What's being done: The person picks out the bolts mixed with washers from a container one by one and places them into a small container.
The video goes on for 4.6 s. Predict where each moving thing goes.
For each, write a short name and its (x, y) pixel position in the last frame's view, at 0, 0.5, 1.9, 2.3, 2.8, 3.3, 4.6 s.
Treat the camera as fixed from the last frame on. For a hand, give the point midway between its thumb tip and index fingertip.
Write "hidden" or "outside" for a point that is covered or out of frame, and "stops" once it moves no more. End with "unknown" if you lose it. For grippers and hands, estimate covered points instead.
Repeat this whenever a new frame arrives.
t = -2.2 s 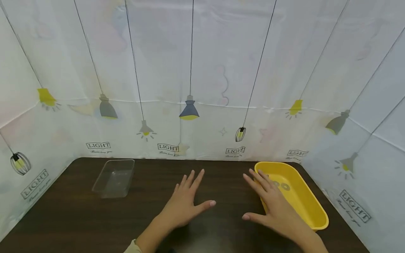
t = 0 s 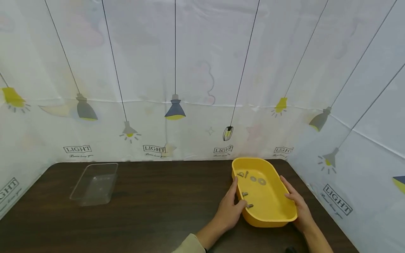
yellow plastic tub: (264, 191) (254, 190) (215, 185) (203, 184) (182, 182) (179, 182) (179, 184)
left hand: (244, 185) (236, 183) (197, 179) (184, 179) (165, 176) (162, 176) (179, 156)
right hand: (285, 181) (276, 181) (241, 176) (228, 175) (209, 172) (206, 172) (204, 172)

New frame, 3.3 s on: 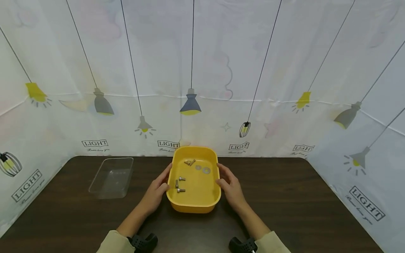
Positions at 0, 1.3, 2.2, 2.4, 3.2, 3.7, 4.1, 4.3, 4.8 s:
left hand: (176, 172) (194, 153) (195, 165) (197, 164) (200, 164) (200, 165) (201, 165) (201, 164) (195, 161)

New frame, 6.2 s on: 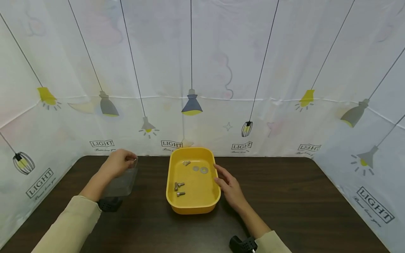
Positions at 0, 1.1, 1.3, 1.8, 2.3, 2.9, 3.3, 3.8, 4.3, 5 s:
small clear plastic container: (118, 179) (118, 179) (118, 179) (118, 179) (119, 178) (134, 179) (138, 178) stops
silver bolt: (135, 160) (130, 168) (130, 169) hidden hidden (140, 194) (140, 194) (140, 194) hidden hidden
left hand: (143, 159) (136, 167) (137, 168) (136, 171) (140, 172) (153, 175) (159, 179) (165, 162) (188, 157) (194, 161)

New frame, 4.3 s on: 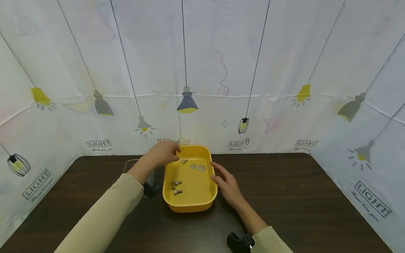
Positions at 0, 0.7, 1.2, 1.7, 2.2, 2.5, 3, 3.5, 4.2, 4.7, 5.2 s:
silver bolt: (185, 162) hidden hidden hidden (189, 164) (191, 162) (190, 158) (181, 155) (155, 152) (142, 159) (142, 169)
left hand: (185, 155) (191, 160) (192, 162) (193, 163) (194, 162) (195, 162) (195, 157) (186, 156) (161, 152) (148, 161) (148, 169)

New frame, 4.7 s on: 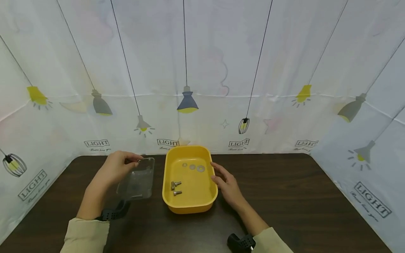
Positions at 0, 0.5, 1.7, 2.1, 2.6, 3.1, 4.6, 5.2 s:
silver bolt: (142, 160) (141, 169) (148, 181) stops
left hand: (147, 161) (148, 170) (155, 180) (154, 180) (155, 180) (156, 172) (188, 176) (187, 179)

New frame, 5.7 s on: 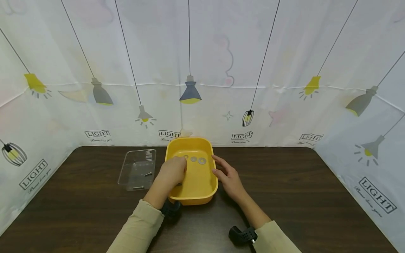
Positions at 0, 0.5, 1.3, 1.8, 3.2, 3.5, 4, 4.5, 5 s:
left hand: (189, 171) (191, 172) (190, 176) (191, 177) (196, 176) (195, 177) (195, 177) (195, 178) (197, 175)

